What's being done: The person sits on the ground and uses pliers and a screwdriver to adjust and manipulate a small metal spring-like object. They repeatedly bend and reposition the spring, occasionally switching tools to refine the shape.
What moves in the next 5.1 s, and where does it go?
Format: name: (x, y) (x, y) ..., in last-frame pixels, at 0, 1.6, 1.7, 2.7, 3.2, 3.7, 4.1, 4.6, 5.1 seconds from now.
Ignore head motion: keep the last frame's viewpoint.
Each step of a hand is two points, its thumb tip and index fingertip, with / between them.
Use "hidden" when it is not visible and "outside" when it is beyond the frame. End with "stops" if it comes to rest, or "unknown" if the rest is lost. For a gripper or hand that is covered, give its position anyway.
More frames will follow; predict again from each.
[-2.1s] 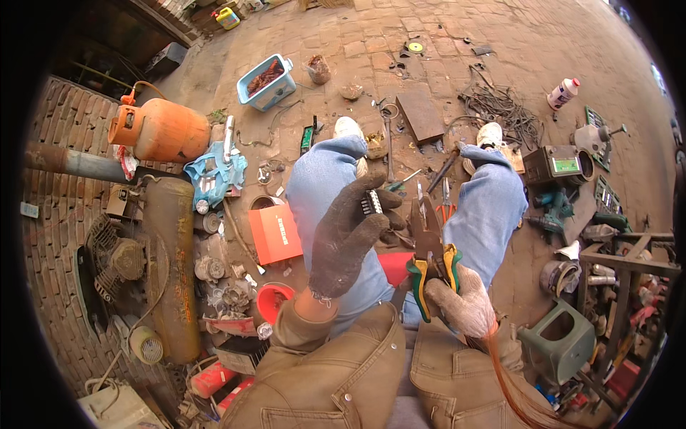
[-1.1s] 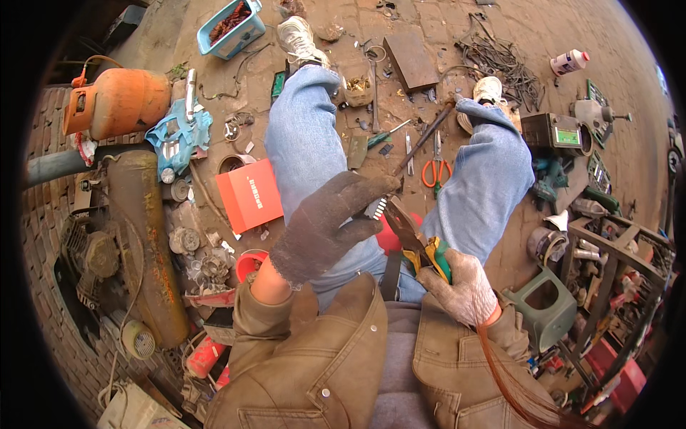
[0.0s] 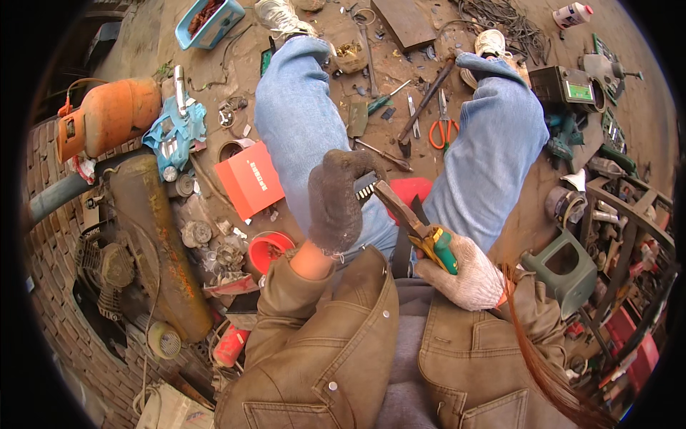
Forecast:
pliers with green and yellow handles: (421, 232) (439, 139) (441, 139) (388, 214) (389, 196) (385, 208) (389, 204) (382, 211) (379, 214)
small ribbed spring-like metal part: (366, 189) hidden hidden (295, 161) (301, 150) (316, 154) stops
left hand: (357, 157)/(376, 177) (395, 185)/(395, 173) (391, 179)/(387, 161) (255, 130)/(311, 148) (264, 119)/(311, 133) (269, 125)/(328, 139) (284, 128)/(331, 136) (291, 137)/(334, 139) (256, 132)/(327, 146)
right hand: (421, 270)/(416, 249) (413, 165)/(413, 146) (411, 164)/(411, 146) (391, 251)/(390, 234) (390, 234)/(384, 224) (388, 231)/(388, 218) (394, 228)/(397, 206) (387, 248)/(381, 223) (377, 241)/(386, 210)

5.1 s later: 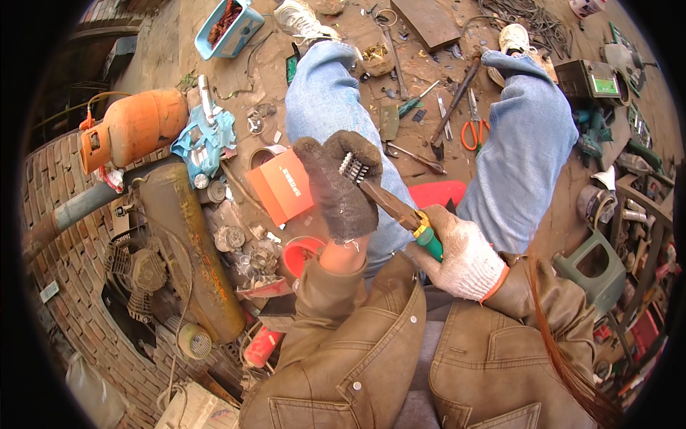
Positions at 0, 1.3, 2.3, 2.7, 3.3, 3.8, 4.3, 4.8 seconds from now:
pliers with green and yellow handles: (415, 223) (415, 236) (415, 213) (422, 217) (424, 222) (419, 233) (430, 231) (442, 235)
small ribbed spring-like metal part: (354, 168) (355, 186) (342, 167) (359, 168) (371, 182) (368, 183) (379, 194) (389, 203)
left hand: (289, 146)/(362, 157) (283, 170)/(368, 175) (320, 135)/(349, 156) (315, 131)/(371, 158) (363, 159)/(379, 180) (346, 156)/(387, 181) (387, 182)/(393, 175) (390, 193)/(403, 185)
right hand: (413, 250)/(421, 219) (421, 272)/(415, 233) (422, 241)/(428, 222) (427, 241)/(437, 226) (434, 249)/(437, 233) (412, 260)/(413, 248) (430, 253)/(440, 233) (444, 256)/(448, 236)

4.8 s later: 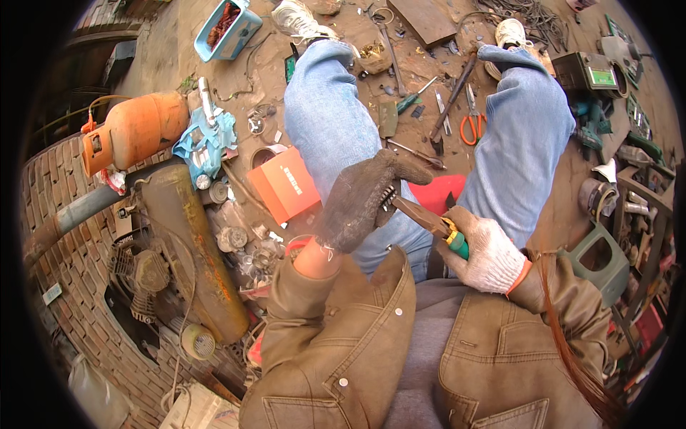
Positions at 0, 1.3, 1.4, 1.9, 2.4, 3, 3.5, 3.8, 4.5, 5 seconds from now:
pliers with green and yellow handles: (442, 227) (429, 224) (429, 227) (422, 223) (409, 218) (415, 215) (446, 220) (449, 210) (449, 194) (451, 188)
small ribbed spring-like metal part: (387, 195) hidden hidden hidden hidden hidden (397, 192) (406, 178) (397, 146) (398, 153)
left hand: (388, 185)/(401, 178) (374, 173)/(376, 184) (379, 175)/(374, 184) (377, 182)/(367, 181) (370, 171)/(360, 178) (366, 153)/(371, 164) (400, 165)/(419, 187) (407, 168)/(412, 156) (396, 134)/(411, 138) (392, 130)/(395, 147)
right hand: (444, 248)/(448, 228) (436, 251)/(449, 234) (436, 252)/(451, 235) (436, 246)/(447, 236) (422, 256)/(436, 235) (429, 239)/(434, 220) (452, 240)/(456, 220) (456, 234)/(453, 214) (446, 229)/(454, 229) (455, 216)/(458, 207)

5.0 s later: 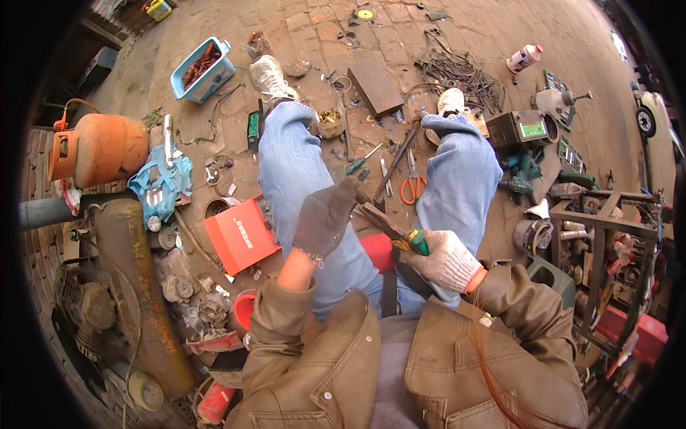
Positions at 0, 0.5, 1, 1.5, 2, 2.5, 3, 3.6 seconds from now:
pliers with green and yellow handles: (400, 236) (390, 233) (390, 233) (393, 259) (414, 264) (416, 262) (409, 264) (409, 252)
small ribbed spring-like metal part: (355, 207) (353, 216) (351, 225) (348, 235) (373, 252) (363, 244) (360, 248) (359, 233)
left hand: (352, 186)/(351, 202) (353, 200)/(343, 208) (363, 202)/(352, 204) (355, 207)/(368, 234) (376, 223)/(394, 248) (345, 208)/(391, 237) (333, 216)/(391, 235) (353, 195)/(376, 221)
right hand: (404, 258)/(406, 252) (404, 248)/(399, 241) (395, 248)/(399, 244) (399, 274)/(406, 254) (419, 274)/(423, 250) (415, 277)/(414, 255) (407, 280)/(403, 261) (407, 268)/(403, 254)

